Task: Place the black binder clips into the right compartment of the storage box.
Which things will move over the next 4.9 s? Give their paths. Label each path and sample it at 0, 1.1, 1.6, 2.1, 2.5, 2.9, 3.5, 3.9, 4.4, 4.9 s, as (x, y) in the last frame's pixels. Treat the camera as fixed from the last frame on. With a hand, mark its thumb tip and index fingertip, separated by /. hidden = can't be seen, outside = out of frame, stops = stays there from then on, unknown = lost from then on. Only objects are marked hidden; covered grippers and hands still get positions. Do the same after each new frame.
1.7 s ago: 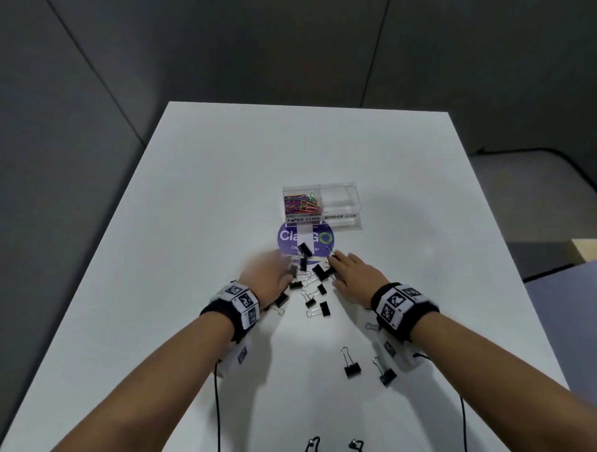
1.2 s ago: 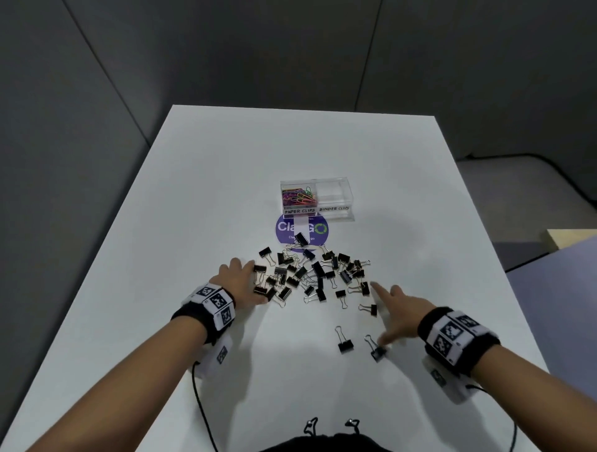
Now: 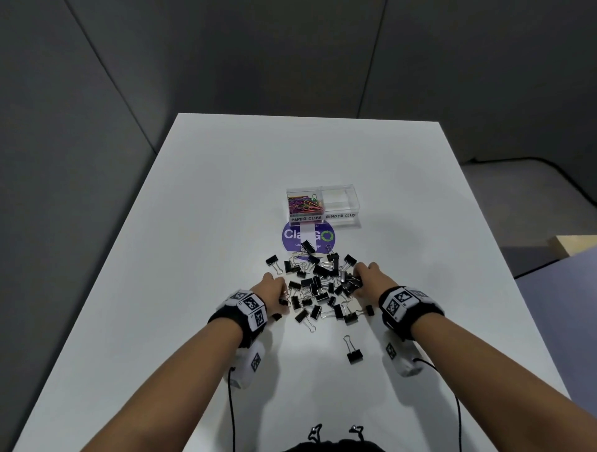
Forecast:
left hand: (287, 308)/(282, 292) (287, 309)/(273, 308) (285, 296)/(277, 297) (283, 246)/(287, 245) (319, 200)/(323, 196) (345, 190)/(349, 180) (299, 242)/(295, 238) (274, 268)/(276, 262) (273, 248)/(280, 249) (312, 253)/(301, 241)
right hand: (355, 292)/(358, 276) (360, 274)/(361, 279) (344, 290)/(354, 282) (362, 227)/(362, 230) (345, 193)/(338, 186) (360, 222)/(353, 221) (348, 266)/(350, 259) (353, 265)/(355, 263) (349, 250)/(348, 251) (327, 258)/(334, 254)

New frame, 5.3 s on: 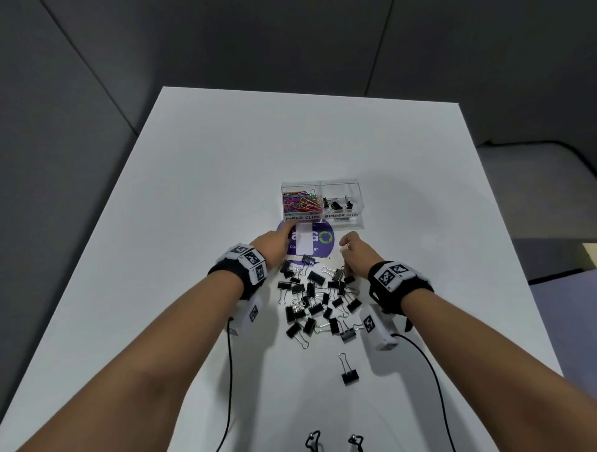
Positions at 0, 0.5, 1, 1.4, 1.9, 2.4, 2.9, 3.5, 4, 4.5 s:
left hand: (282, 244)/(295, 222) (292, 274)/(283, 257) (300, 272)/(299, 248) (303, 257)/(295, 248) (319, 192)/(312, 192) (346, 191)/(348, 177) (295, 283)/(312, 259) (289, 301)/(291, 280) (289, 296)/(290, 294) (285, 288)/(290, 279)
right hand: (345, 251)/(340, 248) (329, 277)/(339, 264) (334, 274)/(340, 266) (335, 271)/(340, 269) (340, 196)/(342, 186) (360, 257)/(354, 253) (359, 301)/(348, 270) (354, 289)/(349, 288) (357, 290)/(353, 289) (357, 302)/(377, 304)

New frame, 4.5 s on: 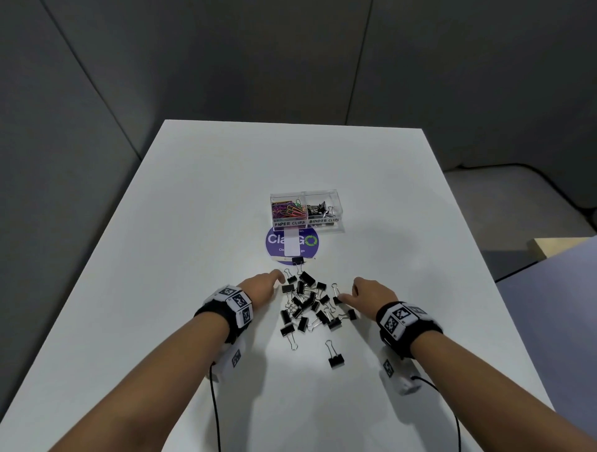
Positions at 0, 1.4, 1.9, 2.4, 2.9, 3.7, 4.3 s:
left hand: (275, 284)/(280, 278) (294, 286)/(284, 281) (295, 274)/(287, 277) (295, 207)/(291, 204) (320, 182)/(317, 181) (290, 275)/(310, 262) (280, 286)/(285, 282)
right hand: (340, 293)/(358, 295) (329, 303)/(348, 300) (335, 290)/(343, 295) (332, 190)/(330, 191) (327, 201)/(321, 193) (338, 306)/(331, 286) (345, 316)/(344, 316)

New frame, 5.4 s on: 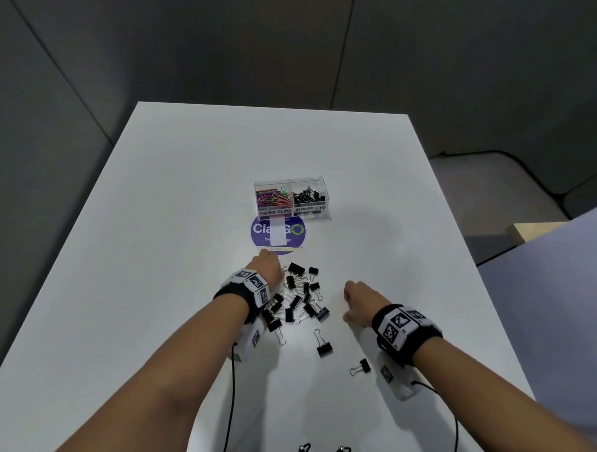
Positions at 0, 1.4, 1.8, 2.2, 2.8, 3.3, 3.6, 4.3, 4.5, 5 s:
left hand: (281, 267)/(271, 262) (273, 328)/(280, 310) (277, 325)/(286, 311) (283, 312)/(286, 302) (254, 289)/(250, 294) (274, 308)/(262, 296) (265, 309)/(253, 314) (281, 194)/(273, 196) (302, 181)/(297, 179) (298, 216)/(306, 216)
right hand: (342, 314)/(347, 300) (314, 347)/(332, 344) (327, 343)/(328, 335) (326, 338)/(325, 327) (343, 308)/(332, 306) (321, 312)/(327, 309) (327, 309)/(331, 306) (302, 186)/(305, 177) (323, 185)/(317, 181) (323, 261)/(306, 256)

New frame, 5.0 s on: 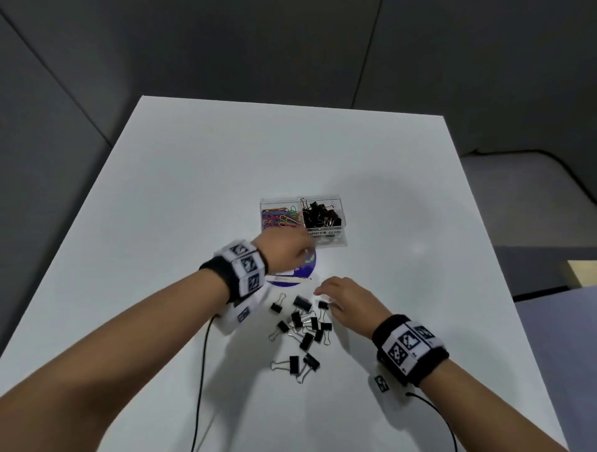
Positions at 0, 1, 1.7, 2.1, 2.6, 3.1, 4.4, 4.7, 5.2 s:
black binder clip: (302, 304) (302, 304) (302, 304) (302, 304) (302, 304) (302, 304) (326, 316) (330, 313) hidden
left hand: (306, 248)/(316, 246) (269, 321)/(264, 304) (287, 329)/(282, 310) (286, 324)/(274, 306) (272, 322)/(266, 321) (292, 317)/(293, 304) (300, 317)/(292, 306) (283, 312)/(293, 292) (295, 359)/(290, 327)
right hand: (333, 300)/(314, 291) (350, 339)/(343, 335) (334, 334)/(341, 333) (322, 335)/(329, 329) (333, 328)/(331, 332) (320, 319)/(320, 323) (322, 327)/(325, 317) (328, 315)/(330, 325) (307, 346)/(316, 327)

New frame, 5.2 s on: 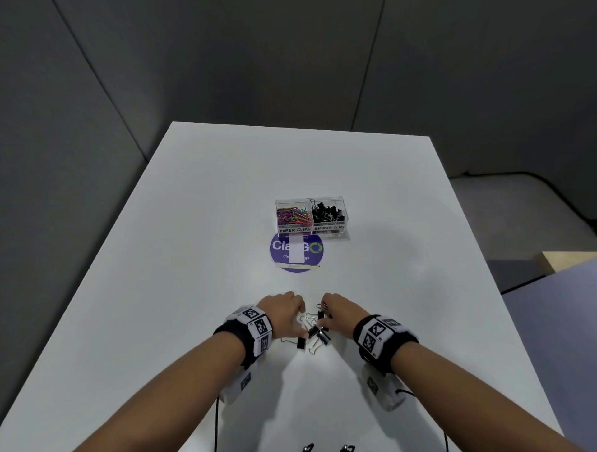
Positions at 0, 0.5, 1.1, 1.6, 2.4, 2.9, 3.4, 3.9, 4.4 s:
left hand: (308, 330)/(303, 305) (300, 336)/(296, 312) (294, 314)/(305, 311) (308, 330)/(311, 316) (304, 326)/(306, 310) (327, 341)/(316, 320) (321, 330)/(313, 321) (297, 270)/(301, 260) (299, 257)/(304, 251)
right hand: (318, 321)/(325, 307) (326, 315)/(331, 314) (327, 318)/(338, 322) (328, 326)/(336, 329) (336, 336)/(340, 329) (343, 336)/(346, 337) (343, 330)/(344, 329) (344, 217)/(340, 218) (330, 206)/(328, 195)

